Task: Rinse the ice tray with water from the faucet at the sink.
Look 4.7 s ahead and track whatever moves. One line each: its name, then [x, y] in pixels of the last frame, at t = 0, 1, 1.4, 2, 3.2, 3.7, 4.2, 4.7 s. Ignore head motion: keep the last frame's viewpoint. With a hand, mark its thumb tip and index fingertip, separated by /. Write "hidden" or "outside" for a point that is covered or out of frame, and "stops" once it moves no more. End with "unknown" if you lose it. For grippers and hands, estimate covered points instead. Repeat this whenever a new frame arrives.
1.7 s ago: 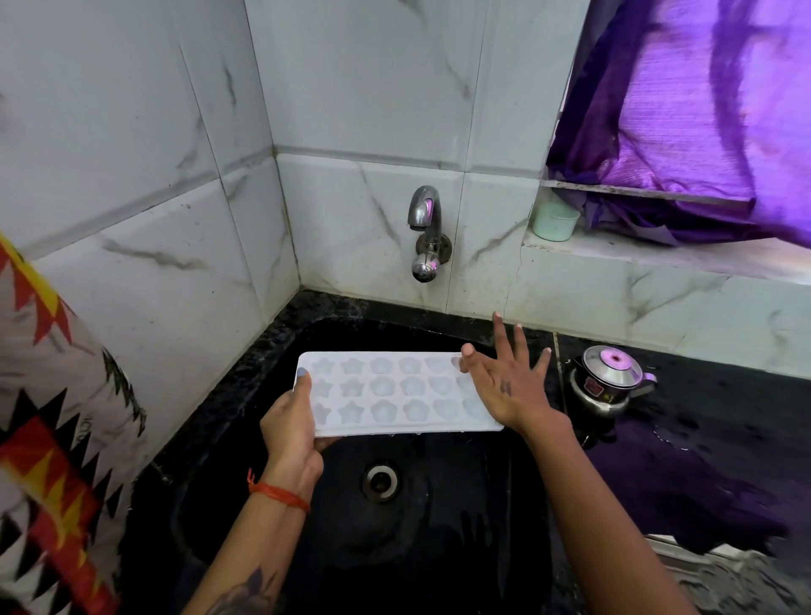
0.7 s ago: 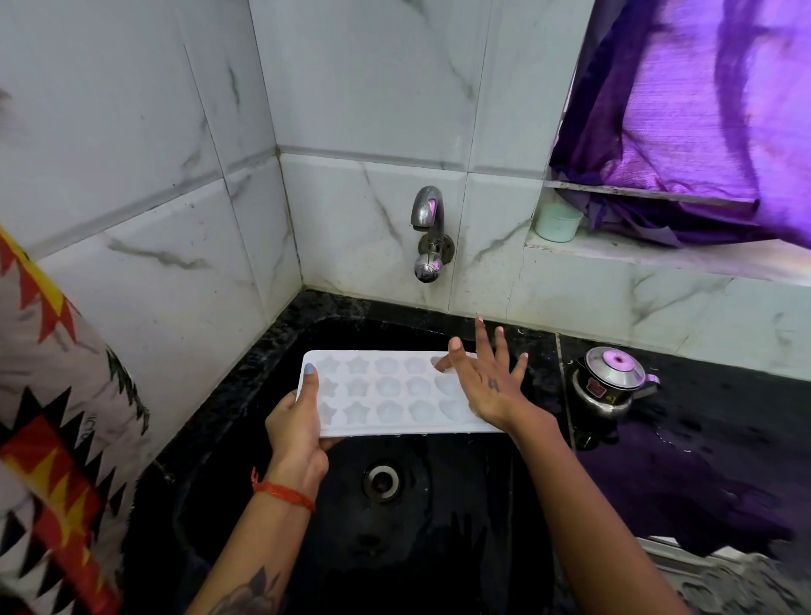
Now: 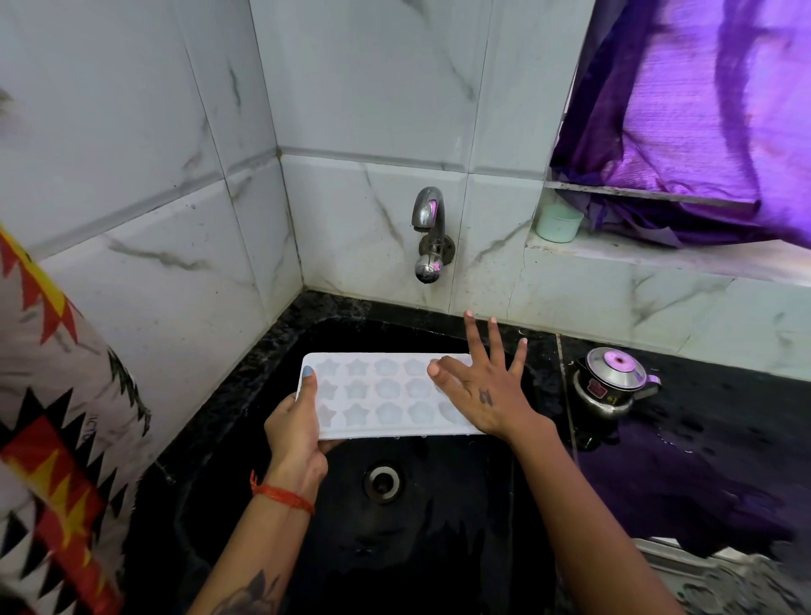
right hand: [430, 364]/[425, 368] [425, 380]/[432, 371] [399, 384]/[409, 366] [399, 392]/[406, 367] [398, 381]/[403, 364] [371, 383]/[380, 361] [372, 386]/[384, 366] [371, 385]/[381, 372]

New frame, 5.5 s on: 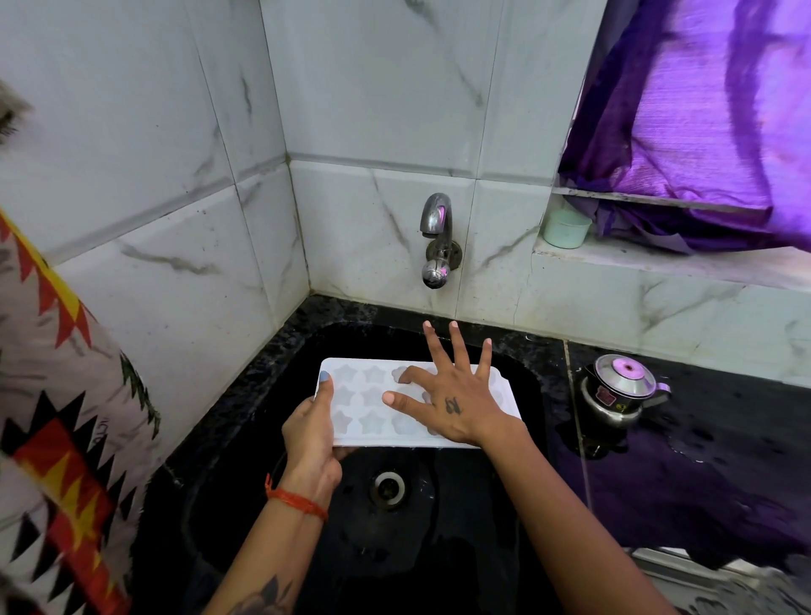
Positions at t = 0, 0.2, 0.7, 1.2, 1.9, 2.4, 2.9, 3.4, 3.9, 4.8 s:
white ice cube tray: [419, 402] [423, 400] [424, 400] [423, 401] [425, 404] [428, 406] [430, 406] [431, 406] [429, 407] [406, 391]
right hand: [384, 394]/[394, 384] [384, 388]/[397, 370] [364, 382]/[367, 376] [360, 384]/[368, 375] [359, 390]/[367, 375] [359, 386]/[367, 366] [340, 382]/[345, 378] [337, 383]/[345, 376] [346, 389]/[352, 376] [455, 397]/[464, 377]

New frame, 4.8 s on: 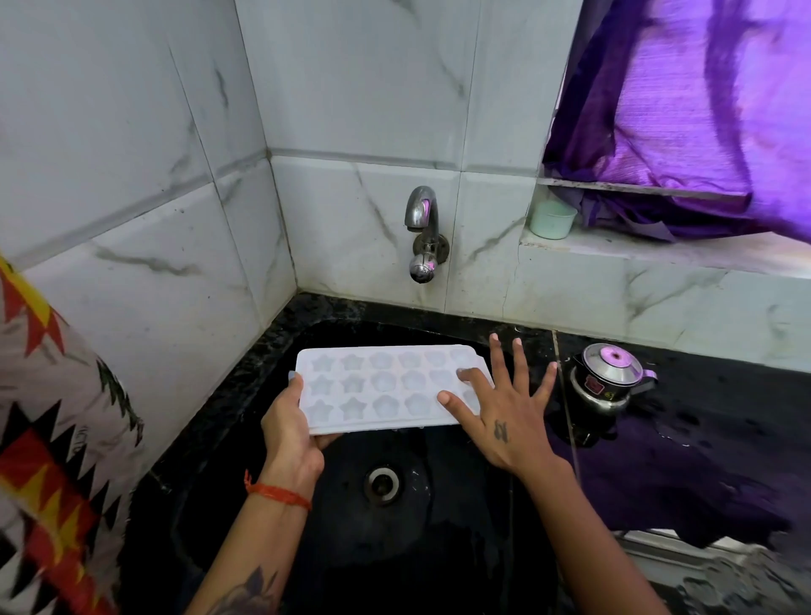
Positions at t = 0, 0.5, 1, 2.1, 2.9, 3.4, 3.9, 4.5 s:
right hand: [444, 392]/[453, 371] [436, 400]/[452, 378] [434, 396]/[447, 371] [440, 404]/[456, 385] [420, 407]/[436, 383] [417, 410]/[430, 386] [418, 413]/[429, 382] [410, 411]/[428, 369]

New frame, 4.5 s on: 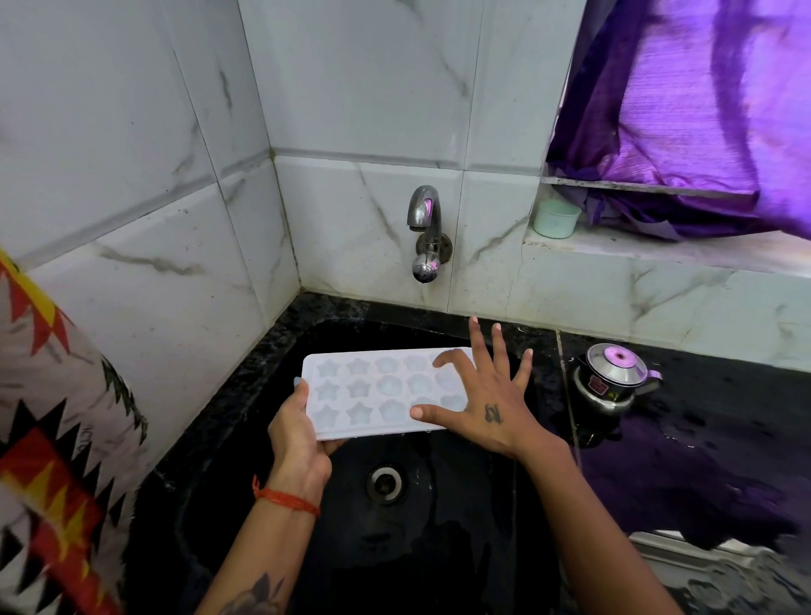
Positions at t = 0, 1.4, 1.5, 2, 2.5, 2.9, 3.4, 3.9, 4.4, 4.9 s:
right hand: [412, 411]/[430, 369] [395, 414]/[411, 391] [399, 413]/[415, 391] [395, 410]/[412, 373] [373, 417]/[381, 383] [374, 419]/[391, 387] [372, 424]/[393, 392] [375, 418]/[394, 397] [347, 419]/[358, 385] [346, 420]/[363, 386]

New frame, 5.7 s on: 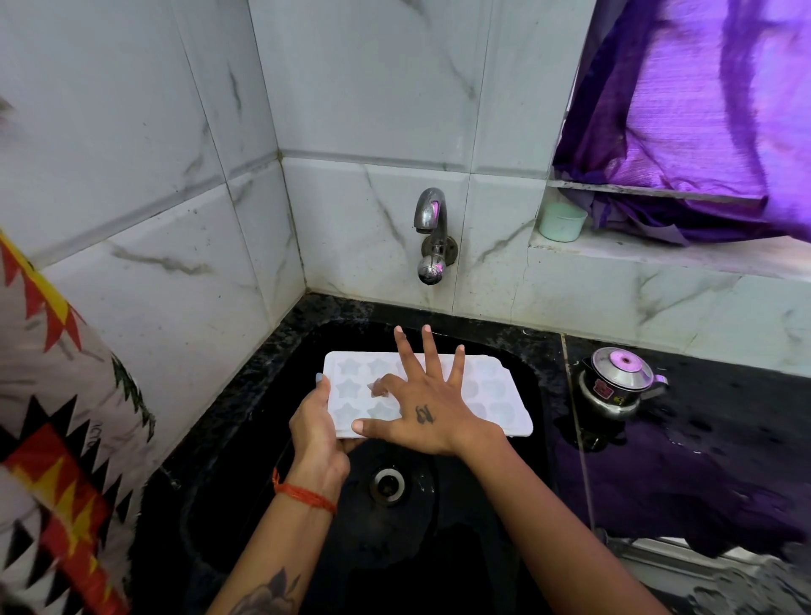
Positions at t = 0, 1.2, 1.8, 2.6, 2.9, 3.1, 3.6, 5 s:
white ice cube tray: [426, 393] [432, 398] [430, 397] [416, 392] [405, 383] stops
left hand: [328, 372]/[350, 376] [337, 375]/[359, 378] [336, 376]/[356, 378] [323, 371]/[345, 377] [313, 364]/[335, 372] [309, 365]/[332, 372] stops
right hand: [353, 423]/[368, 389] [334, 427]/[344, 394] [337, 429]/[342, 397] [367, 412]/[373, 376] [445, 401]/[467, 380] [455, 410]/[488, 401] [453, 414]/[470, 406] [450, 414]/[468, 408]

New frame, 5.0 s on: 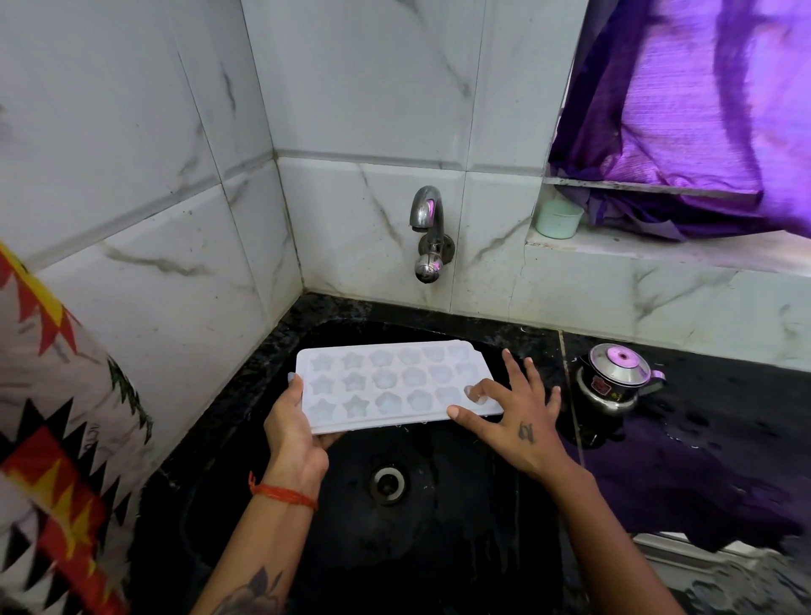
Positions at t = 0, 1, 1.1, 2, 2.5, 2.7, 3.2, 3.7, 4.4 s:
right hand: [448, 412]/[465, 406] [431, 417]/[452, 408] [432, 416]/[454, 407] [437, 420]/[452, 404] [433, 424]/[457, 416] [435, 418]/[457, 406] [413, 419]/[419, 404] [411, 420]/[430, 411] [410, 419]/[429, 414]

